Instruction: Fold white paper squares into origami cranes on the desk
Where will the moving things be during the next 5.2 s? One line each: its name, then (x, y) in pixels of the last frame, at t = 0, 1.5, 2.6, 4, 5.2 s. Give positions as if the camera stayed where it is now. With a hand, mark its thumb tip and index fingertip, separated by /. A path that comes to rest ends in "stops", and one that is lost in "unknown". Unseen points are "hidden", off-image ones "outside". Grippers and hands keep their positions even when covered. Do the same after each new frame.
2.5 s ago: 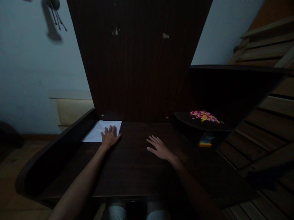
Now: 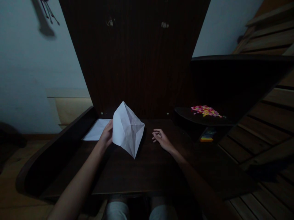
creased white paper square: (128, 129) (141, 139) (141, 136) (142, 136) (143, 134)
left hand: (117, 122)/(116, 123) (129, 135)/(128, 129) (127, 133)/(126, 127) (126, 130)/(124, 127) (126, 130)/(125, 129)
right hand: (154, 134)/(154, 131) (161, 130)/(167, 138) (158, 133)/(158, 127) (159, 129)/(159, 127) (161, 129)/(161, 127)

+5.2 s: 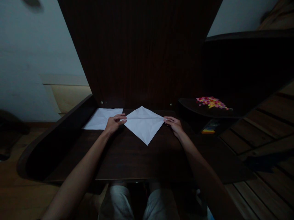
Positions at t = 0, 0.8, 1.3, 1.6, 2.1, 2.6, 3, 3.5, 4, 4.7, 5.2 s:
creased white paper square: (145, 124) (145, 126) (144, 130) (145, 131) (138, 114) (142, 123) (142, 125) (143, 127) (144, 124) (140, 120) (143, 126)
left hand: (128, 120)/(127, 119) (127, 122)/(126, 121) (137, 129)/(137, 121) (139, 129)/(139, 124) (132, 119)/(130, 119) (140, 126)/(137, 124) (139, 127)/(134, 114) (137, 128)/(139, 119) (137, 123)/(136, 124) (135, 121)/(134, 120) (139, 126)/(140, 125)
right hand: (163, 120)/(163, 118) (163, 120)/(163, 119) (161, 120)/(161, 119) (161, 120)/(161, 119) (161, 121)/(158, 113) (155, 124)/(155, 117) (155, 124)/(154, 117) (160, 123)/(156, 119) (156, 124)/(155, 119) (157, 123)/(152, 120) (154, 125)/(153, 124)

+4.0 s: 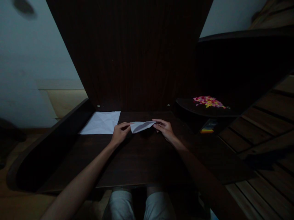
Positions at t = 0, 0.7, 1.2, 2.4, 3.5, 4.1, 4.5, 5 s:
creased white paper square: (141, 126) (137, 123) (140, 129) (142, 136) (144, 136) (144, 132) (145, 129) (148, 128)
left hand: (134, 126)/(134, 126) (132, 124)/(131, 123) (136, 129)/(137, 128) (133, 129)/(136, 127) (141, 138)/(140, 128) (140, 134)/(140, 127) (141, 140)/(142, 129) (141, 135)/(140, 122)
right hand: (154, 126)/(152, 121) (154, 125)/(150, 122) (151, 127)/(150, 126) (155, 126)/(152, 124) (147, 129)/(144, 124) (155, 122)/(153, 117) (155, 122)/(159, 112) (149, 128)/(150, 124)

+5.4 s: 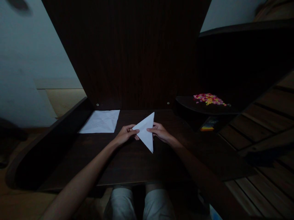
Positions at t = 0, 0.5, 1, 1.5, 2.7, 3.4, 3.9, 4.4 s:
creased white paper square: (147, 131) (146, 127) (149, 131) (143, 131) (142, 126) (142, 127) (143, 127) (141, 125)
left hand: (141, 131)/(141, 129) (137, 127)/(140, 123) (138, 129)/(140, 127) (141, 134)/(141, 133) (141, 134)/(141, 122) (141, 135)/(141, 123) (141, 135)/(142, 129) (138, 129)/(137, 123)
right hand: (147, 130)/(146, 126) (149, 126)/(148, 123) (150, 127)/(147, 124) (146, 133)/(144, 123) (151, 122)/(150, 125) (149, 126)/(148, 125) stops

